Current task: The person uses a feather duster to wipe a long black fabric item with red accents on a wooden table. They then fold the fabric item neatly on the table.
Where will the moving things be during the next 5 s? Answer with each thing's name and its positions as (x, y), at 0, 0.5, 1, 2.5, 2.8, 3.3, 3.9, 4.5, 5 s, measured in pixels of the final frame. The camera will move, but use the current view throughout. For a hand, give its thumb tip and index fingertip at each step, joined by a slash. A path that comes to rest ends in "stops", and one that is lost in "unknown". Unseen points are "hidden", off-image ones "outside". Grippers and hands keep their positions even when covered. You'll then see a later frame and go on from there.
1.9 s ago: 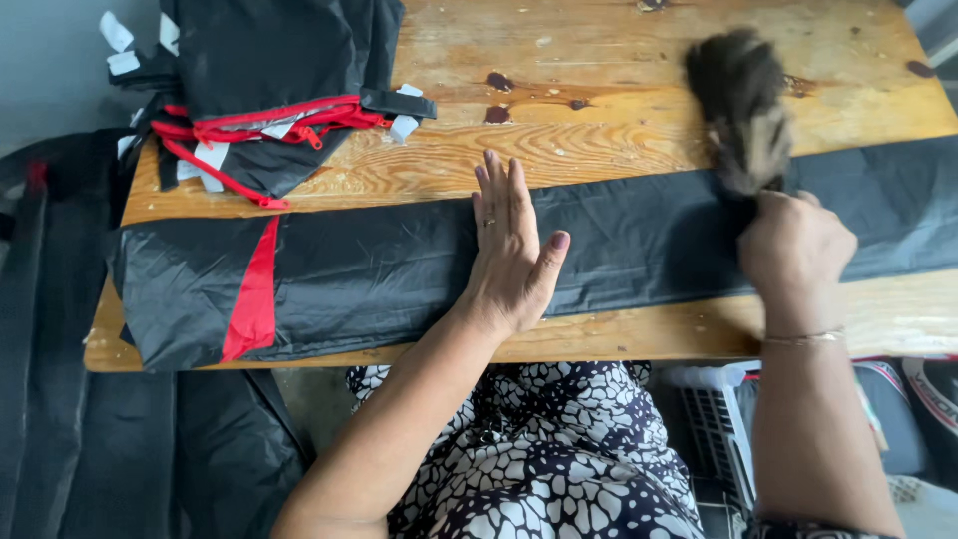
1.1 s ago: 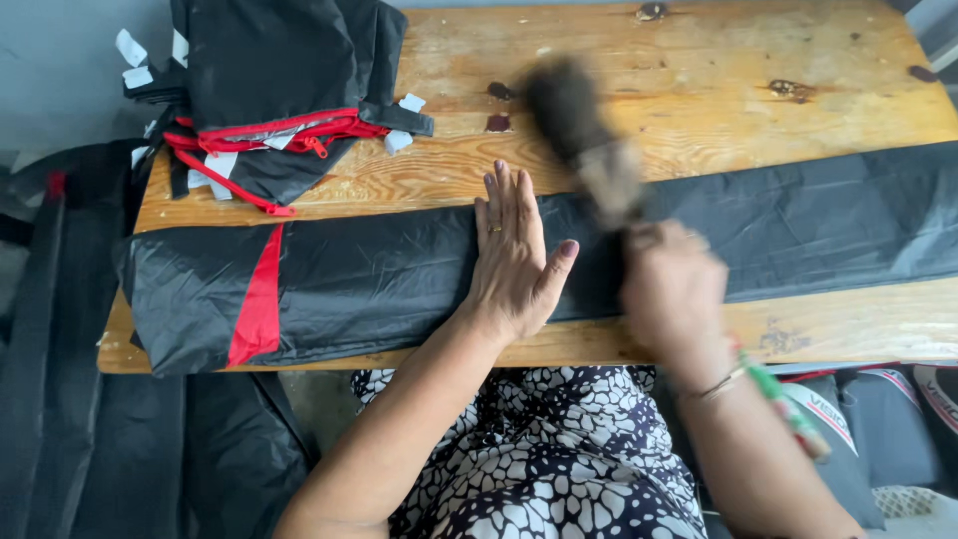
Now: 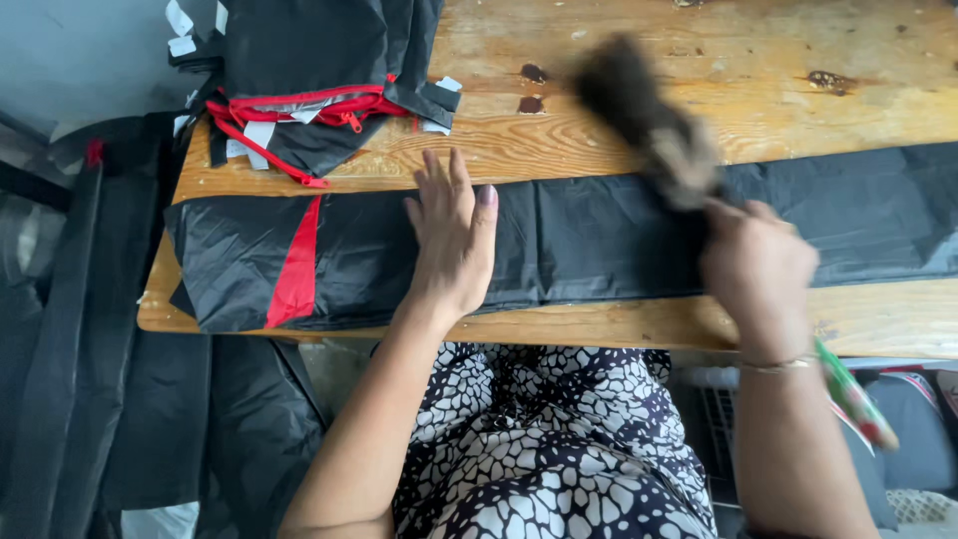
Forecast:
feather duster with green handle: (709, 202) (636, 215) (813, 194) (708, 203) (559, 252) (758, 217) (826, 199) (752, 216) (750, 224)
long black fabric with red stripe: (621, 237) (745, 231) (719, 232) (738, 234) (723, 234) (720, 238) (725, 233) (600, 257) (540, 254)
left hand: (488, 190)/(453, 149) (559, 187)/(540, 146) (590, 240)/(538, 168) (519, 191)/(488, 138) (538, 212)/(487, 149) (576, 242)/(528, 182) (599, 301)/(569, 206) (497, 263)/(468, 226) (512, 267)/(513, 207)
right hand: (731, 237)/(706, 212) (658, 249)/(642, 217) (821, 230)/(814, 230) (725, 242)/(725, 237) (569, 300)/(565, 281) (767, 236)/(768, 253) (858, 234)/(845, 228) (773, 251)/(760, 240) (776, 260)/(759, 248)

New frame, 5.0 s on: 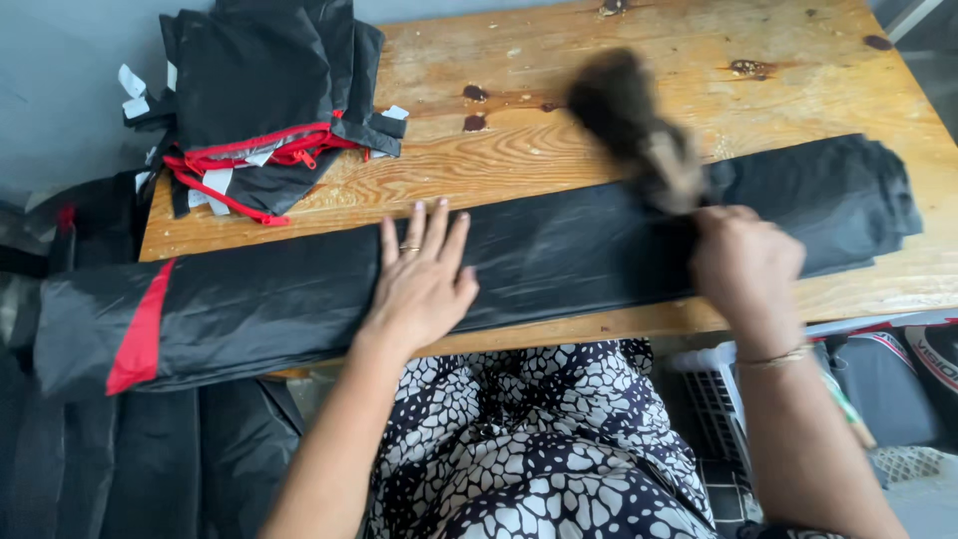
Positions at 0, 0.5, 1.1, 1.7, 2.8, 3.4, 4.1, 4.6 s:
feather duster with green handle: (692, 210) (593, 238) (591, 240) (668, 149) (558, 150) stops
long black fabric with red stripe: (494, 262) (463, 270) (405, 278) (415, 278) (456, 276) (484, 280) (501, 272) (443, 281)
left hand: (469, 277)/(463, 221) (559, 263)/(537, 197) (567, 256)/(533, 192) (577, 258)/(548, 200) (518, 252)/(481, 205) (525, 275)/(510, 223) (536, 270)/(517, 221) (505, 280)/(500, 232)
right hand: (720, 240)/(704, 231) (609, 251)/(604, 258) (617, 265)/(610, 272) (681, 172)/(679, 157) (638, 240)/(671, 177) (616, 262)/(646, 201) (590, 278)/(611, 225) (618, 272)/(634, 215)

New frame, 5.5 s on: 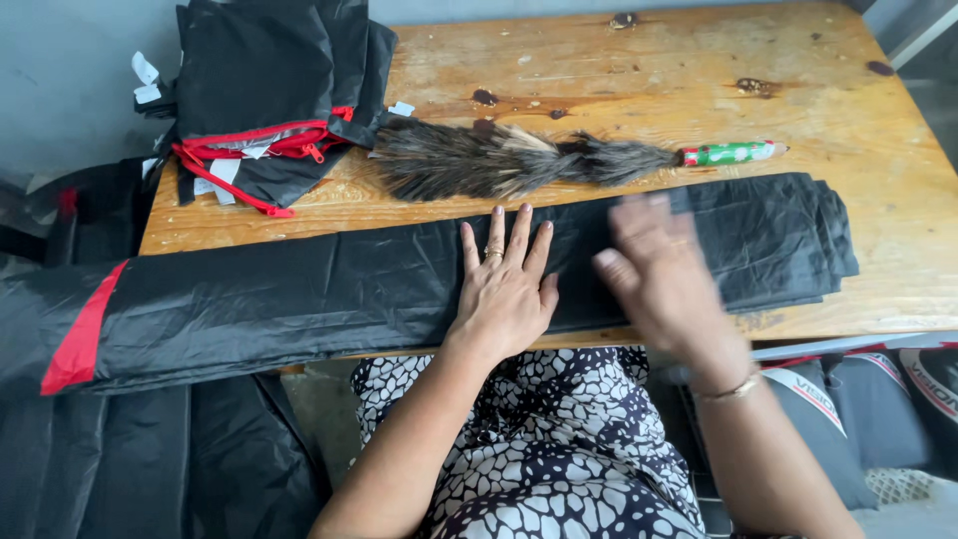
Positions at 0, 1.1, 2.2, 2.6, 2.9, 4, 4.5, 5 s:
feather duster with green handle: (569, 159) (569, 159) (569, 159) (569, 159) (569, 159) (569, 159) (574, 141) (628, 206)
long black fabric with red stripe: (434, 284) (609, 276) (633, 250) (610, 244) (676, 210) (690, 200) (678, 201) (692, 202)
left hand: (553, 280)/(547, 225) (535, 271)/(507, 226) (477, 322)/(470, 253) (441, 330)/(421, 273) (512, 305)/(509, 254) (487, 240)/(465, 251) (464, 241)/(432, 203) (464, 248)/(434, 208)
right hand: (596, 260)/(612, 210) (640, 265)/(644, 224) (552, 307)/(524, 270) (516, 304)/(485, 278) (604, 280)/(574, 242) (646, 210)/(649, 182) (613, 149)/(576, 127) (653, 241)/(630, 197)

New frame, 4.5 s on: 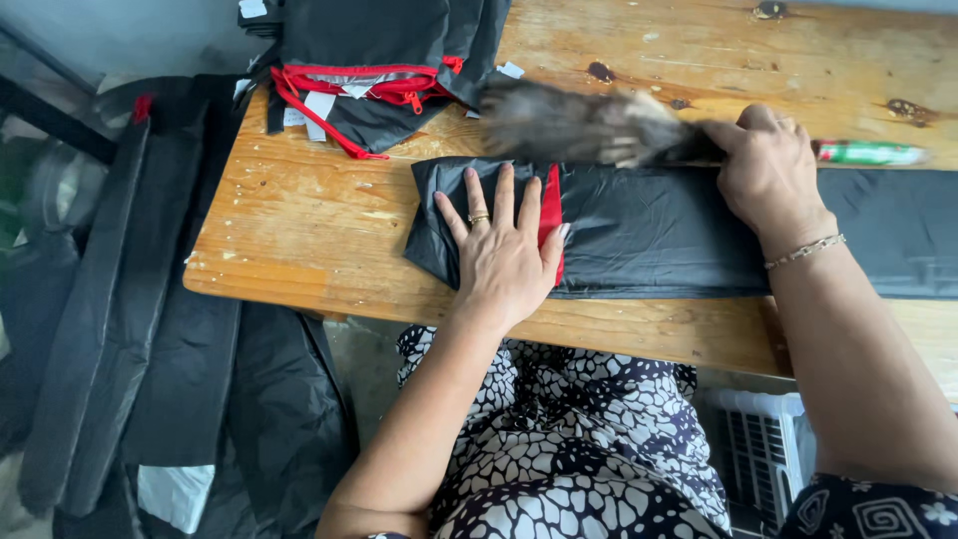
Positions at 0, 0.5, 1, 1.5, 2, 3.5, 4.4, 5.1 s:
feather duster with green handle: (692, 139) (756, 225) (704, 262) (619, 281) (617, 295) (621, 300) (673, 299) (670, 294)
long black fabric with red stripe: (831, 232) (843, 235) (845, 233) (857, 232) (856, 239) (867, 239) stops
left hand: (564, 228)/(535, 180) (559, 234)/(533, 185) (560, 238)/(535, 186) (552, 248)/(536, 192) (547, 243)/(512, 185) (570, 230)/(515, 165) (555, 245)/(528, 187) (550, 250)/(542, 195)
right hand: (736, 156)/(698, 124) (778, 268)/(764, 215) (709, 318)/(709, 262) (641, 326)/(616, 282) (650, 357)/(615, 301) (669, 344)/(630, 294) (694, 352)/(676, 302) (690, 326)/(668, 288)

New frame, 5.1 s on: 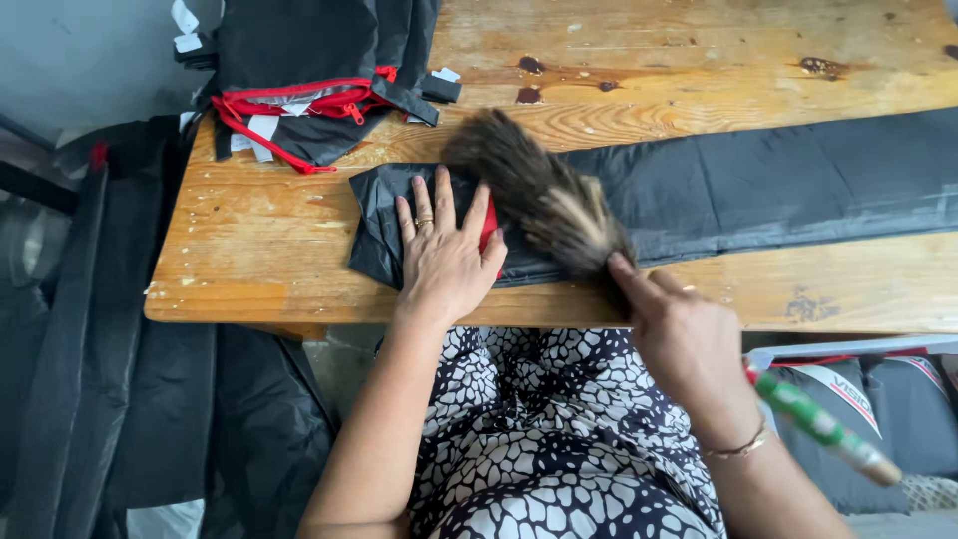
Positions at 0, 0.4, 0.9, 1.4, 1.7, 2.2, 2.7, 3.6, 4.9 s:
feather duster with green handle: (611, 260) (688, 243) (793, 246) (813, 244) (650, 267) (792, 193) (610, 119) (602, 113) (602, 113)
long black fabric with red stripe: (778, 189) (748, 201) (646, 221) (555, 238) (547, 244) (519, 243) (530, 239) (606, 243) (596, 248)
left hand: (498, 236)/(485, 184) (514, 238)/(495, 183) (491, 252)/(487, 209) (501, 253)/(484, 200) (569, 237)/(545, 184) (534, 238)/(514, 185) (536, 240)/(516, 186) (607, 241)/(588, 186) (536, 245)/(526, 211)
right hand: (638, 291)/(613, 258) (712, 277)/(697, 244) (800, 288)/(796, 243) (834, 288)/(819, 244) (669, 315)/(648, 264) (805, 235)/(800, 177) (638, 123)/(605, 101) (700, 205)/(694, 173) (593, 287)/(607, 243)

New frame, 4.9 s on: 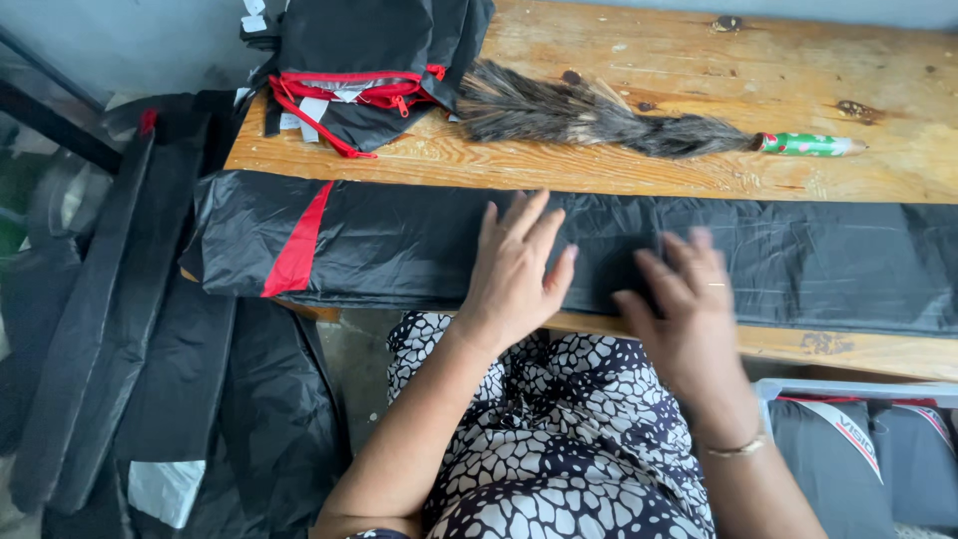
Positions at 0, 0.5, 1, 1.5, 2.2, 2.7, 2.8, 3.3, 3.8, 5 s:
long black fabric with red stripe: (629, 258) (634, 252) (629, 249) (643, 267) (676, 251) (822, 253) (829, 254) (798, 249) (794, 248) (752, 234)
left hand: (572, 248)/(565, 215) (512, 230)/(525, 199) (545, 291)/(541, 265) (453, 249)/(466, 219) (667, 217)/(648, 184) (773, 347)/(799, 282) (807, 340)/(840, 314) (655, 242)/(629, 202) (604, 287)/(604, 218) (507, 286)/(553, 228)
right hand: (620, 296)/(640, 255) (481, 322)/(483, 240) (507, 242)/(500, 201) (511, 303)/(520, 248) (551, 332)/(570, 273) (559, 314)/(587, 306) (556, 313)/(584, 315) (521, 324)/(558, 339) (523, 353)/(562, 324) (770, 317)/(759, 236)

